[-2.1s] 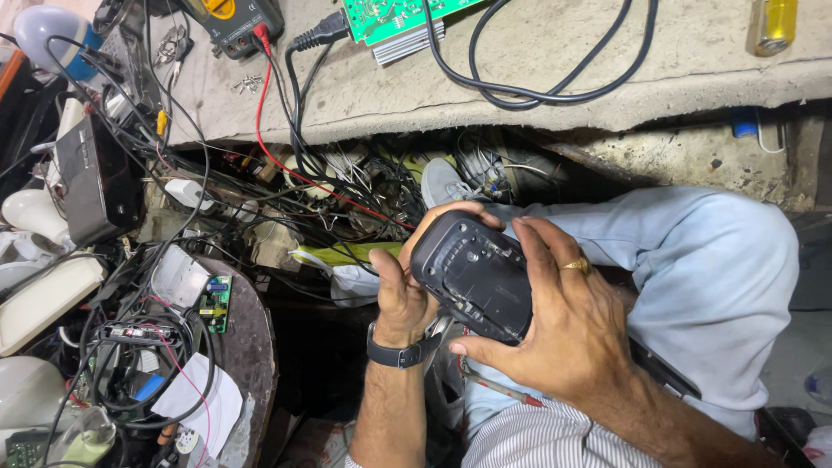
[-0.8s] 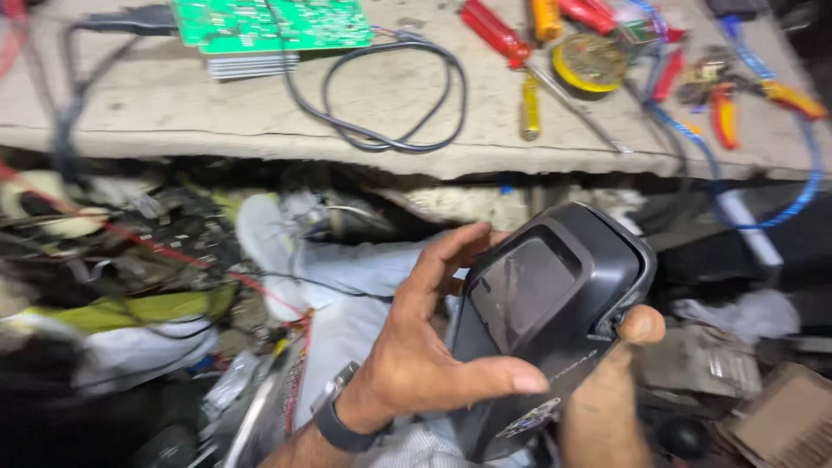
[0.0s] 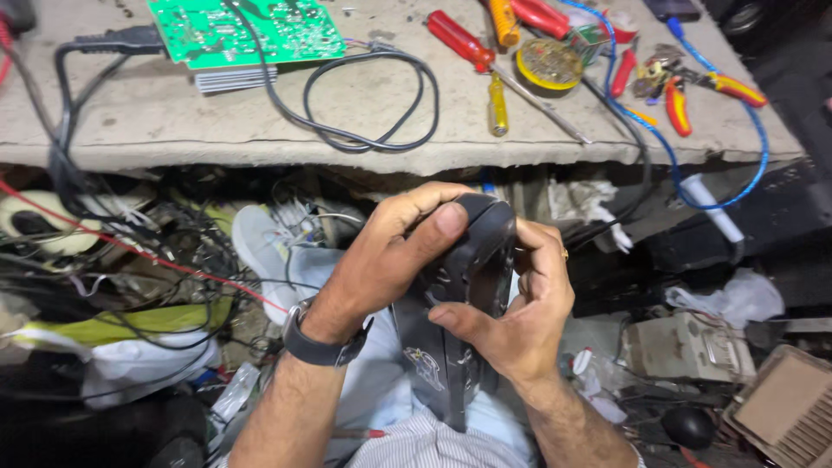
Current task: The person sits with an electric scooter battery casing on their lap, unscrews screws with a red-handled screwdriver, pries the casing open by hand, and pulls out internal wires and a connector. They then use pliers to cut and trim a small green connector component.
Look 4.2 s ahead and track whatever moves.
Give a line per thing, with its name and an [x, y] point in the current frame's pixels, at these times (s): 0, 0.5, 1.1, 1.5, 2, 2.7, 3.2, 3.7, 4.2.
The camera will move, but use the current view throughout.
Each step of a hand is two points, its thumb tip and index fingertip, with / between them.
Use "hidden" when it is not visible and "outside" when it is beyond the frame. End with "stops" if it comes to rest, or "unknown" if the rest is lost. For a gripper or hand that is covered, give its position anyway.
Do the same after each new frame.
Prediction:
black scooter battery casing: [455, 306] [361, 344] [484, 309] [553, 305] [537, 332] [519, 360] [518, 362] [515, 333] [493, 342]
left hand: [461, 219]/[482, 209] [204, 280]/[320, 255] [502, 329]/[425, 220] [595, 318]/[553, 200] [579, 337]/[581, 212] [559, 421]/[556, 306] [541, 420]/[531, 324] [515, 370]/[514, 311] [499, 361]/[518, 313]
right hand: [437, 318]/[503, 225] [436, 380]/[390, 317] [506, 380]/[521, 326] [543, 371]/[511, 312] [577, 385]/[530, 328] [719, 376]/[616, 314] [720, 386]/[614, 318] [639, 381]/[620, 303] [571, 358]/[578, 297]

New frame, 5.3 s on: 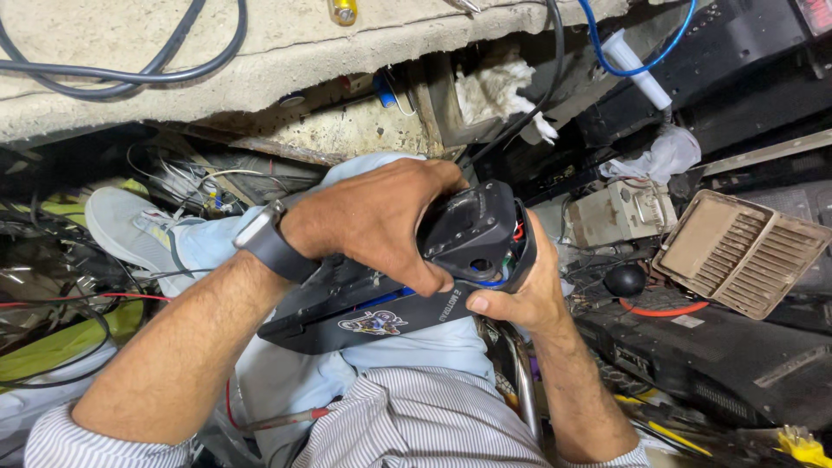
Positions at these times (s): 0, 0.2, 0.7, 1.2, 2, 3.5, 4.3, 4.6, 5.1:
black scooter battery casing: [397, 283] [398, 285] [402, 292] [402, 289] [353, 284] [352, 299] [370, 305] [376, 306] [387, 312]
left hand: [436, 283]/[454, 205] [429, 292]/[450, 206] [434, 322]/[456, 230] [429, 302]/[458, 224] [362, 286]/[426, 197] [363, 310]/[428, 227] [387, 317]/[435, 225] [381, 327]/[440, 238] [394, 334]/[450, 248]
right hand: [476, 297]/[490, 208] [475, 310]/[490, 215] [471, 343]/[500, 243] [473, 330]/[505, 226] [416, 312]/[477, 190] [497, 342]/[461, 235] [516, 278]/[491, 242] [510, 312]/[484, 259] [523, 355]/[486, 275]

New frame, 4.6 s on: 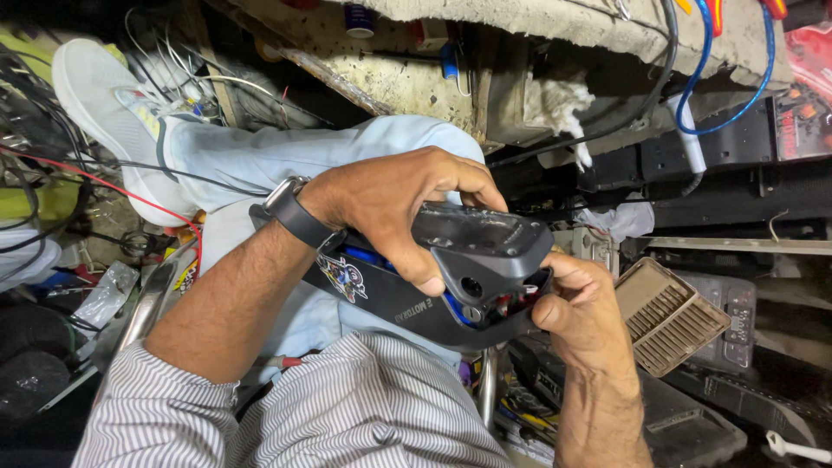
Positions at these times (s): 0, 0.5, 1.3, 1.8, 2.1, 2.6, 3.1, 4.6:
black scooter battery casing: [410, 270] [412, 280] [422, 278] [411, 300] [403, 288] [341, 277] [335, 313] [321, 309]
left hand: [430, 290]/[495, 224] [434, 301]/[500, 237] [448, 306]/[486, 240] [283, 278]/[312, 213] [312, 296]/[355, 209] [309, 338]/[341, 194] [319, 360]/[341, 239] [308, 347]/[323, 241]
right hand: [543, 311]/[513, 257] [529, 354]/[507, 273] [556, 350]/[527, 278] [627, 340]/[557, 330] [412, 360]/[454, 230] [343, 353]/[372, 219] [326, 361]/[353, 252] [329, 327]/[292, 321]

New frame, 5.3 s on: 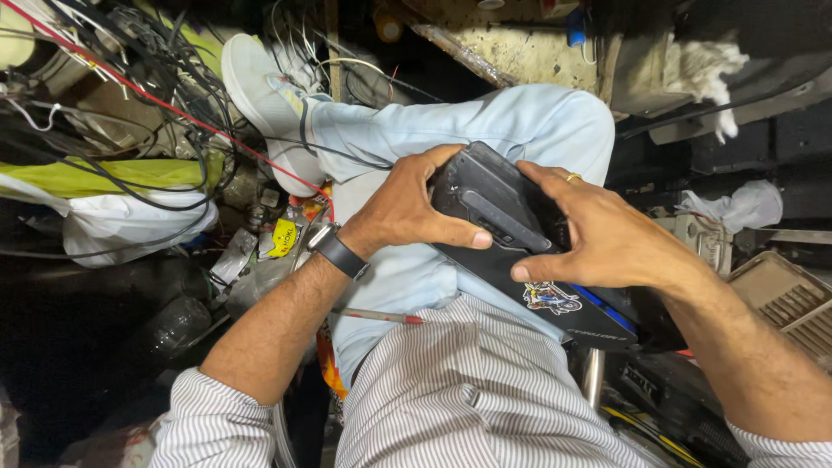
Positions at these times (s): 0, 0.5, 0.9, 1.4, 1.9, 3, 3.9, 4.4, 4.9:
black scooter battery casing: [533, 250] [555, 243] [562, 239] [566, 235] [554, 239] [504, 243] [557, 281] [537, 274] [507, 245]
left hand: [484, 244]/[485, 158] [520, 228]/[493, 129] [542, 252]/[524, 133] [541, 255]/[534, 125] [526, 270]/[530, 135] [495, 292]/[498, 154] [536, 340]/[525, 174] [500, 324]/[528, 204] [462, 288]/[495, 174]
right hand: [520, 277]/[525, 163] [529, 253]/[522, 138] [550, 256]/[542, 147] [564, 259]/[529, 148] [531, 272]/[546, 158] [484, 310]/[524, 172] [566, 339]/[600, 225] [554, 343]/[582, 226] [535, 312]/[544, 203]

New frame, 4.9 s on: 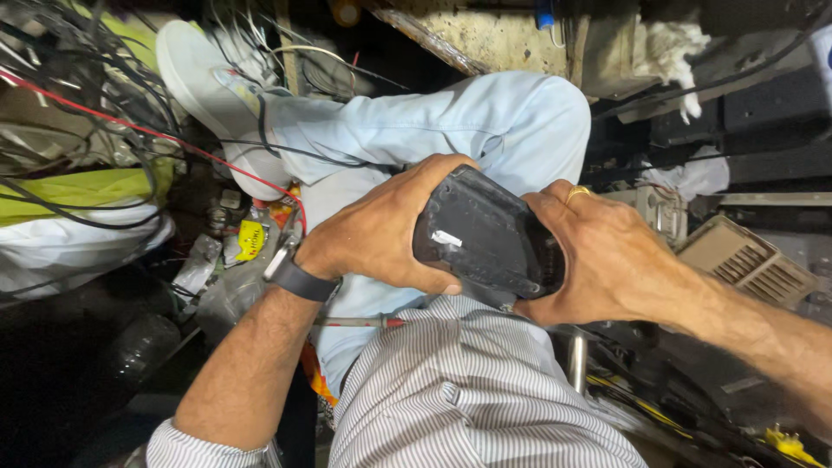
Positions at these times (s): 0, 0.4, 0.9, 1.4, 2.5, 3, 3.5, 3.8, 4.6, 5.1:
black scooter battery casing: [494, 244] [532, 238] [539, 232] [553, 238] [540, 262] [608, 310] [564, 305] [529, 283] [574, 235] [532, 239]
left hand: [452, 293]/[478, 174] [479, 226]/[461, 126] [502, 223]/[464, 108] [491, 217]/[461, 98] [456, 221]/[397, 130] [511, 202]/outside [422, 224]/outside [376, 224]/outside [449, 198]/[372, 101] [448, 213]/[379, 133]
right hand: [525, 308]/[526, 197] [531, 260]/[528, 189] [537, 247]/[517, 185] [546, 237]/[513, 190] [670, 348]/[643, 305] [696, 360]/[679, 310] [699, 347]/[682, 296] [716, 314]/[695, 266] [745, 311]/[709, 251] [680, 273]/[660, 250]

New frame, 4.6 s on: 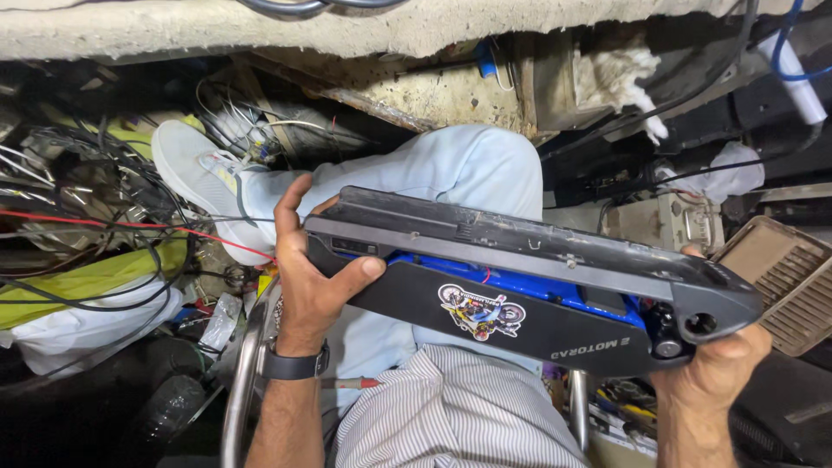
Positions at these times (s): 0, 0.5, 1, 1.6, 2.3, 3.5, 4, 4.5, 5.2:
black scooter battery casing: [520, 283] [493, 284] [486, 288] [487, 282] [489, 289] [497, 320] [527, 343] [524, 352] [493, 289]
left hand: [379, 263]/[307, 177] [396, 272]/[329, 201] [395, 281]/[324, 212] [394, 267]/[323, 209] [370, 262]/[320, 215] [435, 371]/[380, 303] [485, 397]/[427, 330] [470, 407]/[399, 332] [393, 289]/[324, 233]
right hand: [726, 351]/[689, 279] [666, 304]/[649, 277] [676, 326]/[646, 271] [676, 300]/[646, 278] [643, 298]/[634, 279] [636, 360]/[614, 306] [630, 333]/[613, 291] [648, 332]/[625, 285] [705, 288]/[656, 258]

